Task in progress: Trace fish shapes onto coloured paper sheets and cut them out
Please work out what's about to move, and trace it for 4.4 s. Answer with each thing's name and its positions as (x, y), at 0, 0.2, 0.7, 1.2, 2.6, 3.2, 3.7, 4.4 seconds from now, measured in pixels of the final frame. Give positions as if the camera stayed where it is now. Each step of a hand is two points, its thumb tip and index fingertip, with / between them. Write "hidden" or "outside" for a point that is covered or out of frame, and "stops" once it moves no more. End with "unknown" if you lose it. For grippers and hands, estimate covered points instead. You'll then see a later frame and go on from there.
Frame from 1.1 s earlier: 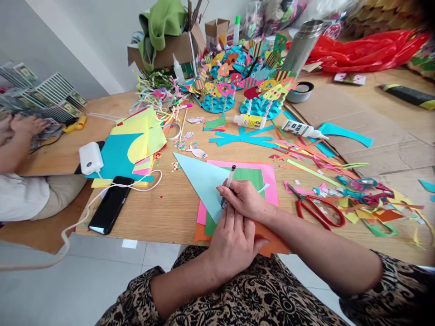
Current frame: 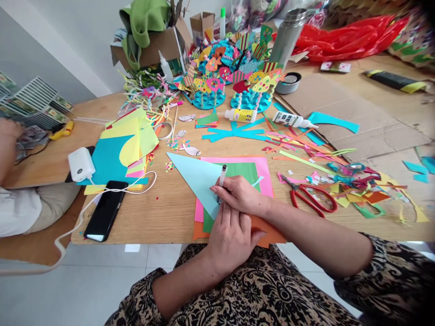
white pen with black end: (222, 181) (221, 180) (222, 181) (222, 182) (222, 184) (222, 186) (221, 186) (219, 147)
right hand: (212, 189)/(224, 196) (212, 188)/(225, 196) (212, 189)/(224, 197) (212, 190)/(223, 197) (213, 191)/(221, 197) (212, 193)/(221, 199) (212, 193)/(221, 200) (219, 153)/(215, 152)

